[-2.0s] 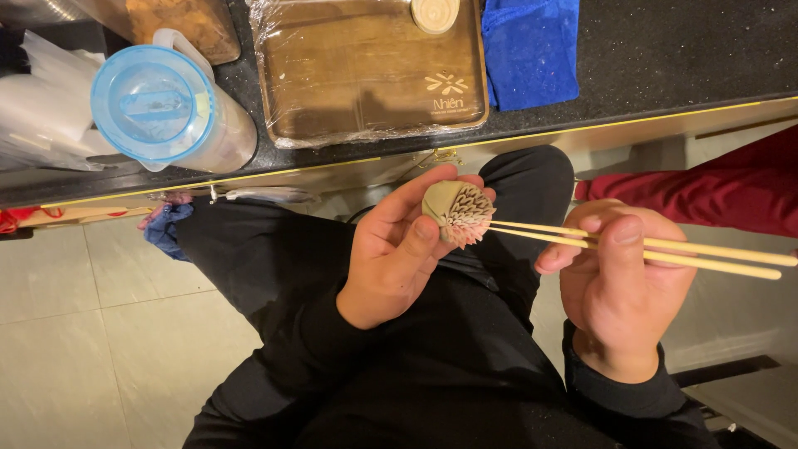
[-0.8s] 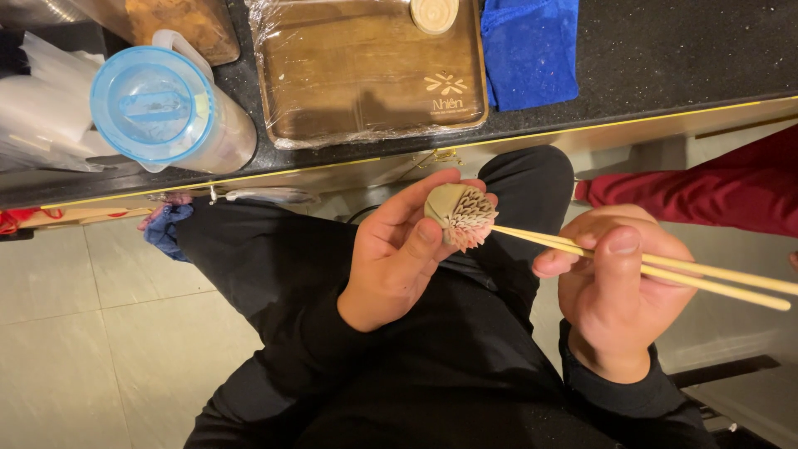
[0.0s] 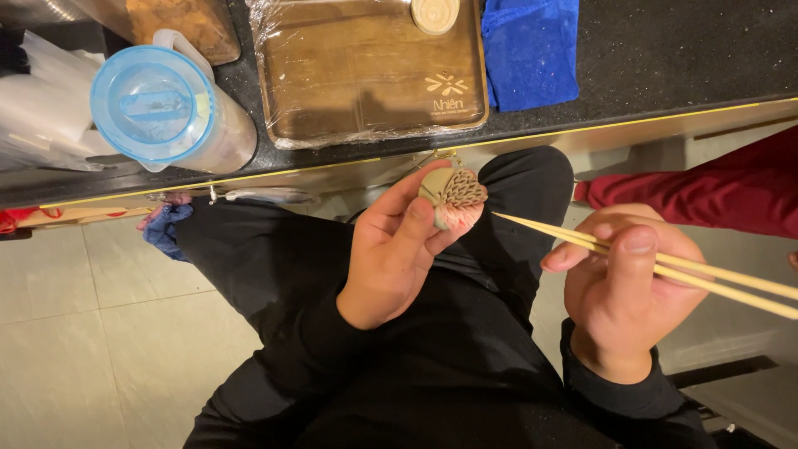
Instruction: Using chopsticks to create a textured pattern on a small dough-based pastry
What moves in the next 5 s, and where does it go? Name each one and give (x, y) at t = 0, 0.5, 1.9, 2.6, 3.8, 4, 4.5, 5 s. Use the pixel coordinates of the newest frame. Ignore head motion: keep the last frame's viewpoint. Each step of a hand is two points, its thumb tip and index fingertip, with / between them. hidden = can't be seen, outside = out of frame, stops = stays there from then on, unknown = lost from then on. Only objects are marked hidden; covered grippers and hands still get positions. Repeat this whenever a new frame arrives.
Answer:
small textured multicolored pastry: (454, 200) (451, 190) (450, 191) (435, 178) (450, 202) stops
pair of wooden chopsticks: (648, 261) (614, 255) (606, 260) (639, 235) (634, 227) (633, 227) (636, 231) (640, 231)
left hand: (424, 206)/(444, 167) (417, 185)/(453, 164) (418, 191)/(455, 169) (404, 188)/(426, 152) (425, 219)/(447, 172) (427, 218)/(446, 172) (429, 218)/(449, 174) (425, 213)/(452, 173)
right hand: (641, 230)/(603, 238) (606, 232)/(579, 223) (594, 242)/(566, 229) (584, 204)/(568, 220) (621, 200)/(589, 206) (615, 200)/(584, 208) (611, 206)/(578, 207) (612, 206)/(576, 207)

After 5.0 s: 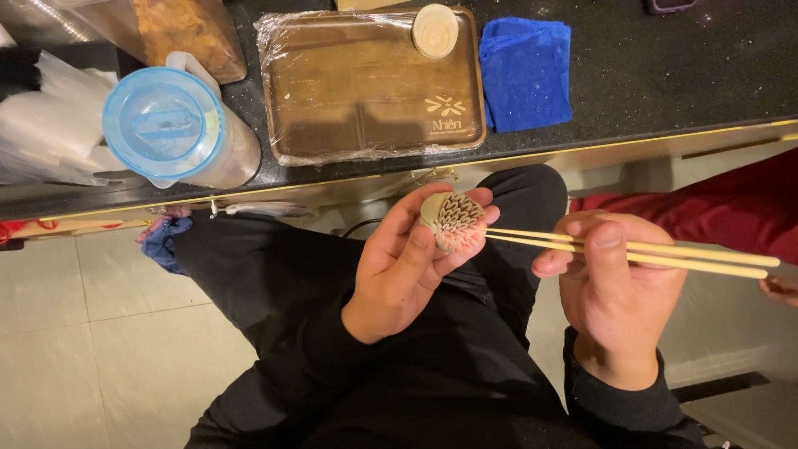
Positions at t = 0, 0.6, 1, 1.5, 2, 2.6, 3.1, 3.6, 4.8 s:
small textured multicolored pastry: (453, 222) (450, 221) (451, 223) (451, 222) (448, 214) (443, 196) (457, 204) (454, 203) (448, 223)
pair of wooden chopsticks: (630, 251) (623, 252) (623, 256) (625, 256) (624, 251) (593, 137) (580, 147) (601, 161) (554, 226)
left hand: (424, 231)/(451, 193) (424, 231)/(449, 191) (426, 233)/(452, 193) (425, 234)/(450, 193) (427, 224)/(445, 188) (417, 201)/(442, 172) (435, 216)/(462, 187) (429, 208)/(465, 190) (413, 241)/(458, 187)
right hand: (604, 226)/(569, 226) (593, 221)/(556, 236) (592, 219)/(555, 245) (592, 222)/(556, 239) (605, 219)/(571, 230) (588, 112)/(582, 123) (580, 121)/(569, 129) (603, 136)/(591, 139) (487, 218)/(483, 217)

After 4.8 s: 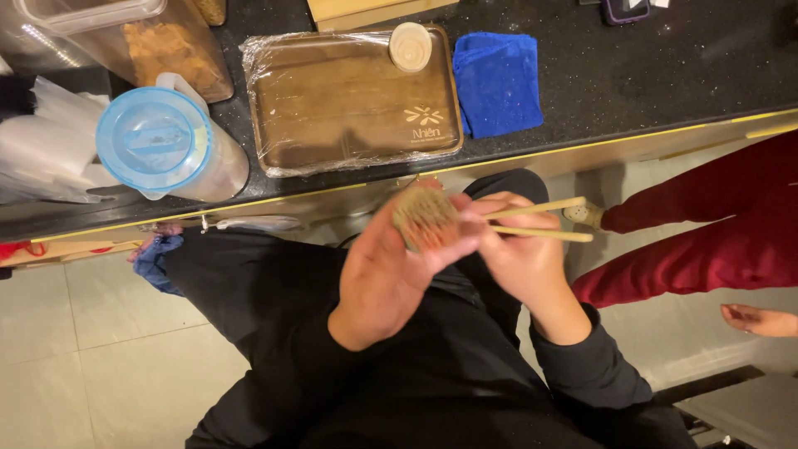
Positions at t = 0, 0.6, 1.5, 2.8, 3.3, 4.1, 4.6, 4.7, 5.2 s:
small textured multicolored pastry: (426, 218) (412, 208) (399, 186) (430, 208) stops
pair of wooden chopsticks: (530, 221) (521, 185) (517, 135) (589, 269) (584, 267) (578, 265) (576, 267) (577, 268) (602, 258)
left hand: (395, 236)/(435, 186) (384, 228)/(411, 181) (375, 195)/(401, 187) (408, 219)/(449, 208) (410, 220)/(447, 203) (408, 222)/(445, 203) (407, 221)/(449, 207) (408, 223)/(449, 210) (406, 225)/(441, 203)
right hand: (468, 217)/(463, 216) (464, 174)/(462, 178) (477, 124)/(476, 145) (571, 260)/(556, 239) (560, 257)/(545, 239) (558, 255)/(542, 237) (554, 259)/(540, 241) (555, 262)/(541, 243) (584, 241)/(559, 234)

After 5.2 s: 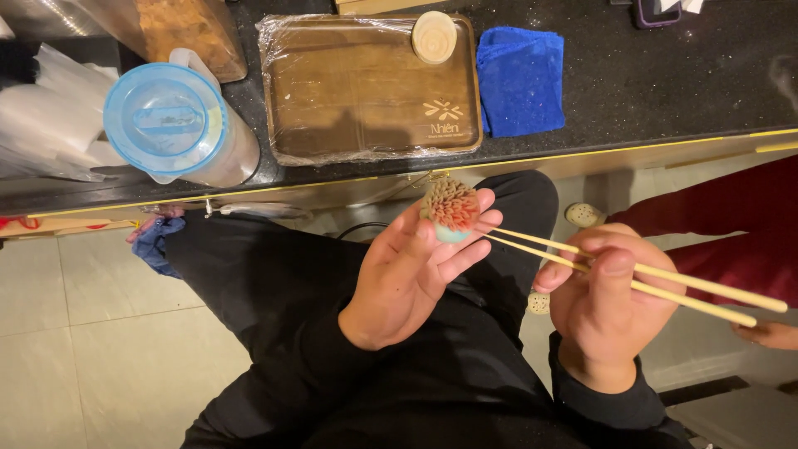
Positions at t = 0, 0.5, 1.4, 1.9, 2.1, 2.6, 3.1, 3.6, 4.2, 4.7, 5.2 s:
pair of wooden chopsticks: (630, 274) (625, 264) (619, 264) (616, 264) (619, 267) (619, 277) (623, 282) (617, 270) (604, 269) stops
left hand: (428, 227)/(464, 206) (432, 237)/(457, 193) (432, 236)/(458, 196) (430, 241)/(464, 207) (432, 244)/(465, 206) (433, 243)/(462, 208) (430, 235)/(453, 198) (415, 220)/(467, 208) stops
right hand: (614, 256)/(584, 245) (611, 243)/(578, 238) (600, 240)/(574, 233) (603, 236)/(559, 246) (600, 234)/(559, 256) (586, 242)/(550, 274) (581, 239)/(547, 273) (605, 247)/(580, 241) (587, 251)/(567, 242) stops

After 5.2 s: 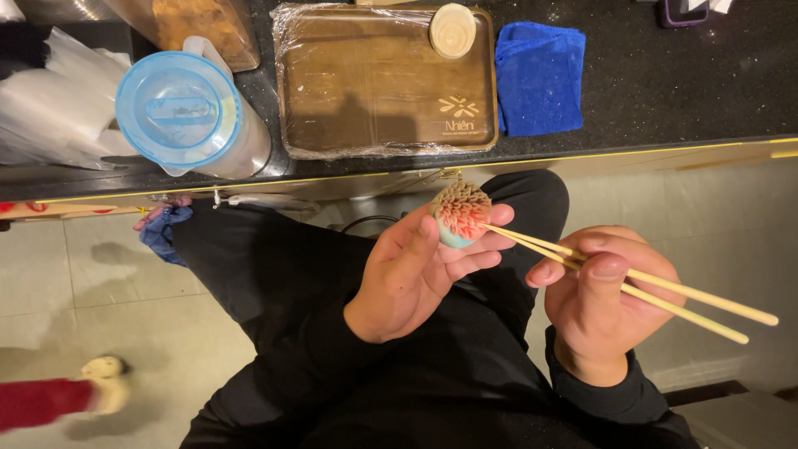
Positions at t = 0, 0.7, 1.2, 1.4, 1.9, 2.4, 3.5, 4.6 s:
small textured multicolored pastry: (461, 213) (459, 215) (459, 216) (458, 216) (458, 219) (460, 221) (459, 216) (450, 193)
pair of wooden chopsticks: (623, 278) (642, 272) (629, 264) (624, 263) (621, 262) (623, 262) (628, 264) (608, 157)
left hand: (430, 223)/(485, 211) (435, 232)/(474, 199) (437, 234)/(468, 196) (437, 235)/(468, 197) (436, 237)/(471, 199) (438, 240)/(475, 201) (436, 234)/(466, 194) (431, 205)/(449, 187)
right hand: (606, 258)/(583, 248) (642, 251)/(605, 244) (625, 241)/(590, 237) (618, 239)/(584, 237) (613, 232)/(575, 240) (609, 229)/(567, 247) (607, 227)/(560, 261) (605, 131)/(597, 140)

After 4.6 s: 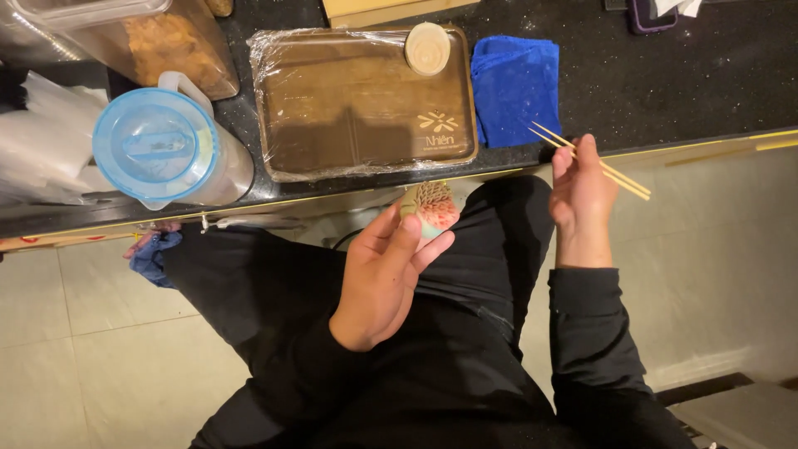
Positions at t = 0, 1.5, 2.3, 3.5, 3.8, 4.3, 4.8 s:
small textured multicolored pastry: (430, 208) (452, 232) stops
pair of wooden chopsticks: (590, 161) (589, 314) (587, 311) (599, 284) (597, 286) (603, 290) (611, 301)
left hand: (411, 221)/(429, 202) (428, 240)/(442, 246) (425, 242)/(442, 248) (428, 247)/(441, 232) (427, 248)/(441, 233) (434, 256)/(445, 236) (438, 259)/(442, 226)
right hand: (586, 136)/(578, 144) (573, 308)/(558, 279) (567, 305)/(553, 279) (588, 263)/(560, 257) (588, 262)/(557, 258) (593, 260)/(558, 267) (590, 265)/(551, 281)

